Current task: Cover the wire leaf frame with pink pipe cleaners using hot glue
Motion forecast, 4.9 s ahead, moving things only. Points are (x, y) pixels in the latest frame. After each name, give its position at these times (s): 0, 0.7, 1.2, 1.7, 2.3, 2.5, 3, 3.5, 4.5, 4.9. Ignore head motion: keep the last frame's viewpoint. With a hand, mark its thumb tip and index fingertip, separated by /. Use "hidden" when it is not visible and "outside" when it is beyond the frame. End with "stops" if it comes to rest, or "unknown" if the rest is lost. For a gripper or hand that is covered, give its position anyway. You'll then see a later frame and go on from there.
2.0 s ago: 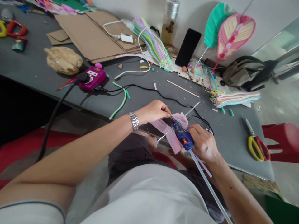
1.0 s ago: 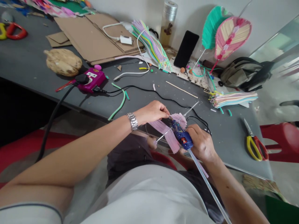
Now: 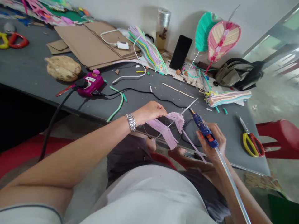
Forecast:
blue hot glue gun: (205, 130) (218, 111) (222, 111) (223, 112) (228, 114) stops
wire leaf frame with pink pipe cleaners: (168, 128) (173, 133) (177, 136) (181, 140) (185, 140) (184, 140) (187, 141) (188, 142) (188, 143) (190, 144)
left hand: (166, 115)/(164, 119) (171, 122)/(169, 124) (172, 125)/(171, 128) (174, 129)/(173, 131) (180, 131)/(178, 134) (176, 130)/(176, 133) (177, 132)/(178, 134) (178, 133)/(178, 135) (180, 134)/(179, 137) (181, 134)/(180, 137)
right hand: (198, 133)/(201, 131) (198, 110)/(203, 111) (200, 111)/(206, 112) (201, 111)/(206, 113) (205, 112)/(210, 115) stops

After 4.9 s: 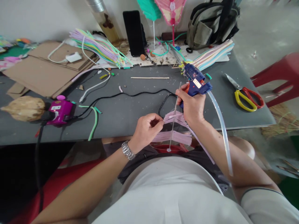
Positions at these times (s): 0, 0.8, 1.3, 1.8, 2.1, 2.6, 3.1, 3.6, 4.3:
blue hot glue gun: (196, 82) (196, 81) (202, 80) (198, 83) (205, 82) (214, 101) (212, 98) stops
wire leaf frame with pink pipe cleaners: (173, 128) (173, 128) (169, 128) (171, 133) (167, 128) (137, 93) (148, 111) (145, 117) (150, 119)
left hand: (162, 122)/(163, 125) (162, 122)/(163, 125) (157, 116)/(158, 121) (162, 122)/(172, 120) (164, 122)/(175, 118) (132, 93)/(136, 96) (143, 111)/(147, 113) (142, 128)/(146, 127) (146, 130)/(147, 132)
right hand: (176, 89)/(182, 89) (176, 89)/(182, 89) (183, 86)/(188, 86) (179, 88)/(184, 89) (190, 82)/(191, 86) (209, 97)/(205, 99) (194, 116)/(191, 114) (150, 126)/(149, 130) (158, 132)/(153, 136)

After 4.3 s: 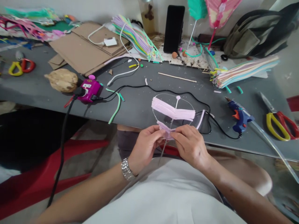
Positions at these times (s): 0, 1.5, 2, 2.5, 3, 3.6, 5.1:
wire leaf frame with pink pipe cleaners: (172, 120) (174, 119) (174, 119) (175, 120) (174, 119) (173, 117) (166, 119)
left hand: (168, 130)/(166, 132) (170, 133)/(169, 132) (174, 135)/(168, 135) (170, 137)/(165, 135) (169, 137)/(165, 134) stops
right hand: (177, 135)/(170, 138) (176, 138)/(173, 143) (174, 138)/(173, 141) (174, 141)/(174, 146) (177, 138)/(174, 142) (175, 137)/(172, 141) (242, 124)/(241, 132)

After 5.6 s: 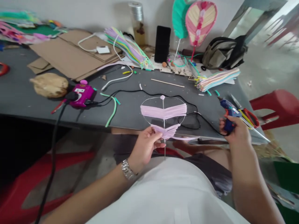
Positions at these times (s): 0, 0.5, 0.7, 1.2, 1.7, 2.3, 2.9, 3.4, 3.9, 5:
blue hot glue gun: (213, 123) (204, 138) (200, 146) (187, 148) (187, 150) stops

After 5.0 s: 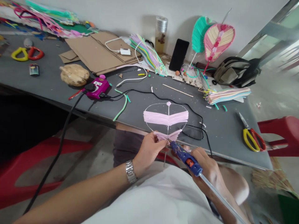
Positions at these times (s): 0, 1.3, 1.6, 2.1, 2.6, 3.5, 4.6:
blue hot glue gun: (187, 159) (236, 137) stops
left hand: (170, 141)/(168, 140) (171, 141)/(168, 138) (172, 140)/(167, 138) (171, 138)/(167, 139) (170, 139)/(166, 138) (169, 138)/(165, 139) (168, 139)/(164, 135)
right hand: (190, 160)/(189, 164) (229, 145)/(231, 145) (175, 147)/(169, 149) (178, 144)/(173, 148) (177, 141)/(174, 147) (176, 136)/(175, 138) (175, 136)/(185, 118)

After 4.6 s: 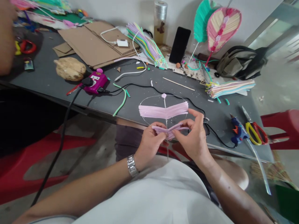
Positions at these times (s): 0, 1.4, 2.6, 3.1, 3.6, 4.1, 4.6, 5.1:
wire leaf frame with pink pipe cleaners: (166, 117) (173, 119) (180, 116) (182, 116) (189, 113) (195, 111) (196, 110) (188, 112)
left hand: (170, 133)/(165, 129) (172, 137)/(167, 128) (158, 127)/(157, 122) (159, 125)/(157, 129) (132, 106)/(140, 112) (138, 107)/(138, 113) (170, 122)/(165, 132) (180, 125)/(174, 130)
right hand: (176, 130)/(187, 112) (181, 134)/(192, 118) (185, 130)/(197, 116) (187, 130)/(200, 115) (194, 127)/(208, 114) (199, 126)/(215, 114) (200, 126)/(216, 114) (188, 128)/(202, 125)

